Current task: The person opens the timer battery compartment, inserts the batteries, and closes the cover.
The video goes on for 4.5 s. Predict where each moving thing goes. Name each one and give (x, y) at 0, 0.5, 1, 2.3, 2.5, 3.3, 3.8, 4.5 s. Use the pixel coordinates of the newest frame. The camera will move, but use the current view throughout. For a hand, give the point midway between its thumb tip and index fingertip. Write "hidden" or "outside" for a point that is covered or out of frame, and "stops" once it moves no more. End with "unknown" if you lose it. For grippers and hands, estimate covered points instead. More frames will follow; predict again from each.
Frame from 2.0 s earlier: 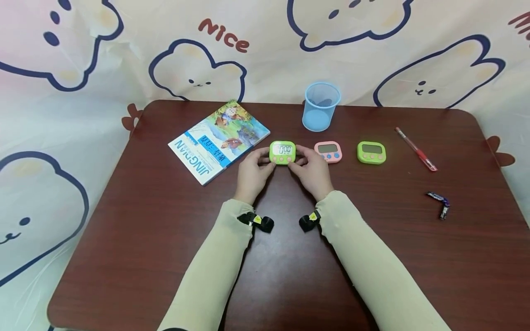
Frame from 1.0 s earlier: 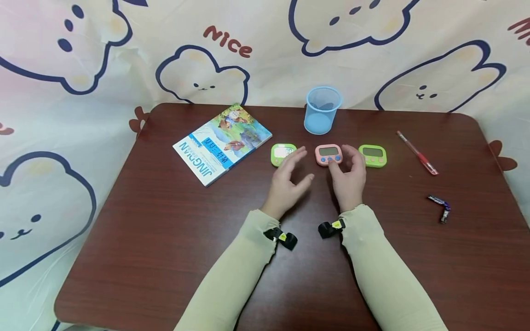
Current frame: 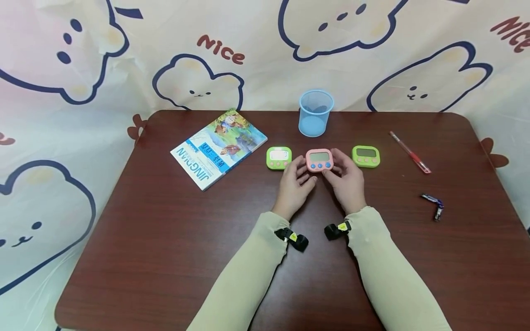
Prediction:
pink digital timer: (319, 160) (317, 182) (314, 200) (321, 209) (321, 209) (317, 208) (316, 203) (317, 197)
pink battery cover: hidden hidden hidden hidden hidden (316, 218) (316, 214) (327, 201)
left hand: (304, 166) (305, 183) (300, 200) (310, 211) (310, 209) (308, 207) (305, 203) (296, 198)
right hand: (323, 158) (322, 181) (320, 203) (313, 211) (314, 212) (314, 209) (318, 205) (326, 202)

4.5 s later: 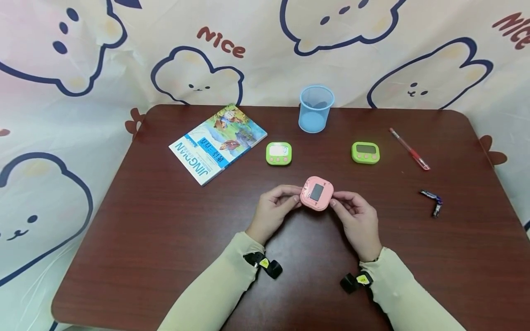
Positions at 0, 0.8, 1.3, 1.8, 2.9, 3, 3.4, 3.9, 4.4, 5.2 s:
pink digital timer: (316, 193) (318, 194) (316, 207) (313, 205) (315, 211) (314, 210) (311, 209) (308, 207) (308, 210) (307, 212)
pink battery cover: (326, 197) (328, 191) (320, 198) (314, 197) (315, 202) (314, 202) (311, 200) stops
left hand: (295, 194) (302, 204) (306, 203) (308, 203) (308, 203) (308, 202) (303, 197) (300, 194) (299, 197) (306, 209)
right hand: (326, 198) (321, 199) (318, 204) (315, 201) (310, 204) (310, 204) (305, 199) (304, 197) (310, 199) (312, 199)

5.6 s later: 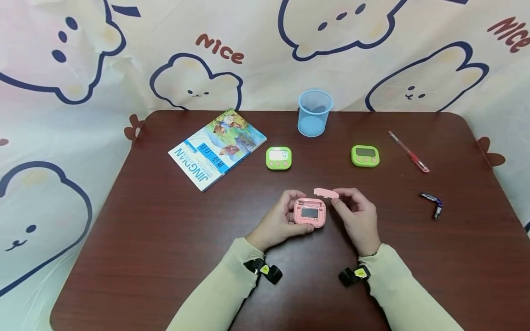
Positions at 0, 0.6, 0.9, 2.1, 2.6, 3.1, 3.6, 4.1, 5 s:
pink battery cover: (326, 193) (347, 196) (343, 206) (343, 206) (343, 206) (343, 206) (343, 206) hidden hidden
small dark AAA battery: (429, 197) (429, 197) (429, 197) (426, 198) (426, 196) (403, 187) (343, 194) (315, 197) (308, 202)
right hand: (327, 195) (350, 197) (350, 199) (424, 198) (426, 200) (401, 194) (340, 197) (314, 200) (315, 201)

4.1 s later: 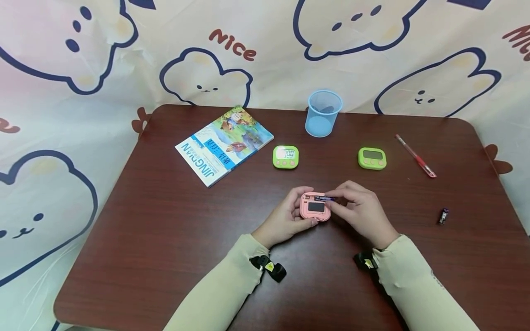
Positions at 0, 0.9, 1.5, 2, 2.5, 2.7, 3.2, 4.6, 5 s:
pink battery cover: hidden hidden hidden (351, 205) (352, 205) (348, 201) (329, 194) (315, 196) (313, 196)
left hand: (310, 204) (312, 210) (312, 207) (312, 206) (313, 207) (313, 206) (314, 207) (308, 192) (306, 193)
right hand: (321, 200) (322, 201) (333, 195) (349, 203) (351, 208) (349, 203) (331, 196) (311, 195) (311, 196)

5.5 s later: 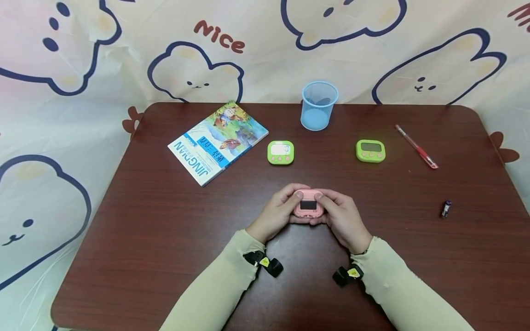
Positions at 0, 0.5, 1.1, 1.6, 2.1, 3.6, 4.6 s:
pink digital timer: (308, 203) (308, 202) (305, 200) (312, 194) (313, 195) (312, 189) (314, 185)
pink battery cover: (309, 194) (309, 192) (306, 190) (313, 184) (313, 184) hidden hidden
left hand: (301, 191) (299, 188) (296, 185) (292, 169) (292, 165) (304, 182) (296, 179)
right hand: (307, 194) (307, 193) (303, 201) (310, 195) (309, 195) (309, 192) (324, 189)

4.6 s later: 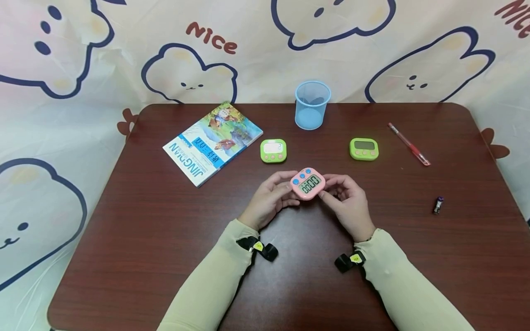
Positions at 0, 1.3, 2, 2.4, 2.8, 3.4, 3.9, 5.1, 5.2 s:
pink digital timer: (308, 184) (307, 184) (310, 186) (313, 182) (316, 164) (319, 150) stops
left hand: (290, 178) (290, 179) (298, 186) (298, 182) (303, 168) (304, 153) (304, 153) (349, 163) (351, 161)
right hand: (317, 188) (311, 188) (308, 189) (316, 182) (321, 168) (324, 153) (324, 153) (371, 145) (370, 147)

